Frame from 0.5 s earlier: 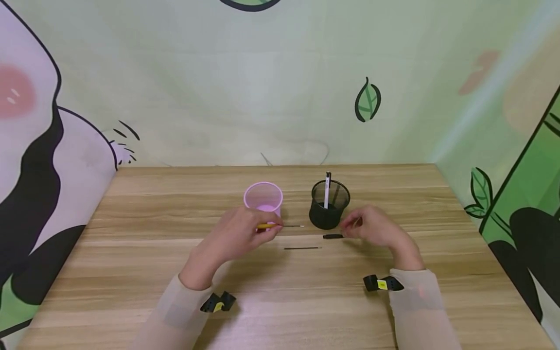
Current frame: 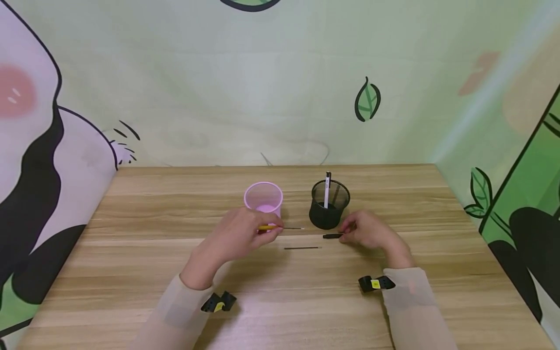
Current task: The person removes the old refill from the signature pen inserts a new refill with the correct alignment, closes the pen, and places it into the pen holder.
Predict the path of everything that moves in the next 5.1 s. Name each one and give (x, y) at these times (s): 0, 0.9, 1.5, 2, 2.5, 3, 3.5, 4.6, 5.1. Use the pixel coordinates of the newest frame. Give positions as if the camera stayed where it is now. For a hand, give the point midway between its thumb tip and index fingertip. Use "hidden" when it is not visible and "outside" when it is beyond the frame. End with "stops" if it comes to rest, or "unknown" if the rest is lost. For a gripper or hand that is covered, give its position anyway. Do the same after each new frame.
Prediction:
black pen grip section: (333, 236) (332, 234) (320, 228) (315, 228) (312, 228) (302, 228) (296, 228) stops
right hand: (332, 231) (331, 231) (323, 226) (318, 227) (315, 226) (306, 227) (301, 226) (296, 227) (295, 228)

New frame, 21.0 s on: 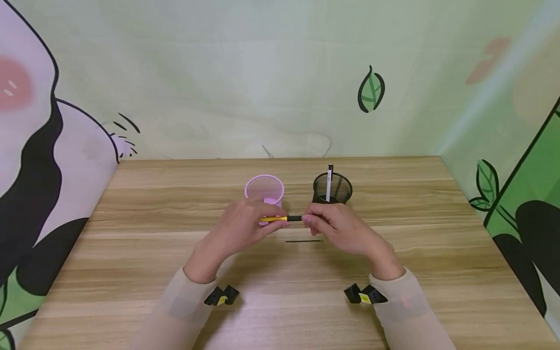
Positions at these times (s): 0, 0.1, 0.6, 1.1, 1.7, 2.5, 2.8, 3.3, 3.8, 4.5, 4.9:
yellow pen barrel with refill: (275, 219) (275, 219) (275, 219) (276, 220) (276, 219) (277, 220) (278, 220) (280, 218) (286, 215) (290, 208) (295, 197)
black pen grip section: (297, 218) (297, 218) (298, 219) (297, 220) (299, 219) (300, 218) (300, 218) (302, 217) (309, 214) (315, 205) (319, 195)
left hand: (284, 219) (284, 219) (285, 220) (284, 221) (285, 220) (285, 220) (285, 220) (284, 219) (279, 219) (272, 209) (276, 200)
right hand: (300, 220) (300, 220) (303, 221) (303, 223) (304, 221) (304, 220) (305, 220) (307, 219) (313, 215) (316, 209) (320, 196)

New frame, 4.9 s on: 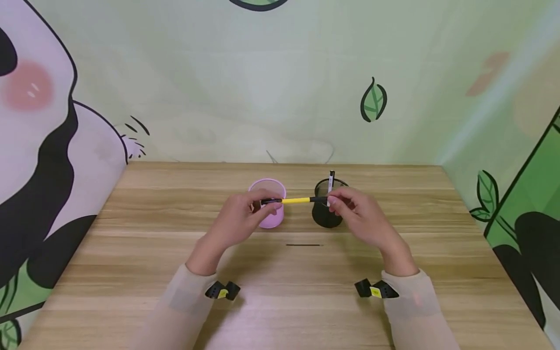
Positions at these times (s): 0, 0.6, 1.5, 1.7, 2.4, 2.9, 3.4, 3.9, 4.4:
yellow pen barrel with refill: (297, 200) (301, 191) (315, 185) (318, 184) (329, 181) (333, 181) (335, 187) (335, 190) (335, 194)
black pen grip section: (320, 199) (325, 190) (335, 191) (336, 191) (336, 192) hidden hidden hidden hidden
left hand: (278, 203) (283, 193) (303, 180) (310, 178) (324, 172) (329, 174) (332, 173) (332, 175) (333, 181)
right hand: (321, 200) (318, 193) (320, 190) (322, 191) (325, 188) (327, 187) (331, 183) stops

